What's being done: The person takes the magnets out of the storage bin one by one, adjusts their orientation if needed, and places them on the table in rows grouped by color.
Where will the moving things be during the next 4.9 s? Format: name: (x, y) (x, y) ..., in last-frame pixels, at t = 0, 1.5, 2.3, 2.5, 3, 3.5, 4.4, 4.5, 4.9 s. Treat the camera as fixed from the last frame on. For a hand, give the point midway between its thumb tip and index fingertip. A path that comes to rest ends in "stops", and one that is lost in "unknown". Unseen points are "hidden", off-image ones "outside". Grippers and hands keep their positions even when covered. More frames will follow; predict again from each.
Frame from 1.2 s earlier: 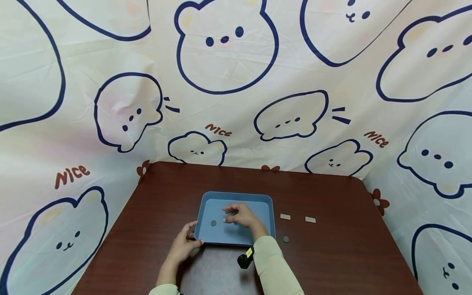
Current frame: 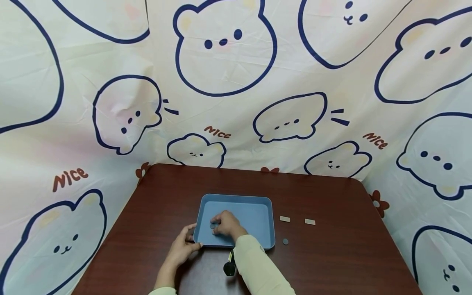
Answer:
round gray magnet: (213, 225) (222, 226) (240, 226) (246, 226) (264, 227) (279, 231) (307, 237) (309, 237) (312, 239)
right hand: (206, 228) (216, 226) (234, 226) (240, 226) (258, 227) (274, 231) (302, 236) (304, 238) (308, 240)

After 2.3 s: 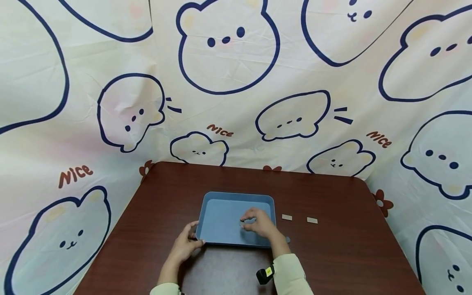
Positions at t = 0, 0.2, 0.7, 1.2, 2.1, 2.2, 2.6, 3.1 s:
round gray magnet: (242, 224) (248, 224) (266, 225) (281, 229) (309, 236) (311, 236) (314, 238) (314, 239)
right hand: (236, 224) (242, 224) (260, 226) (276, 229) (304, 235) (306, 236) (311, 239) (310, 240)

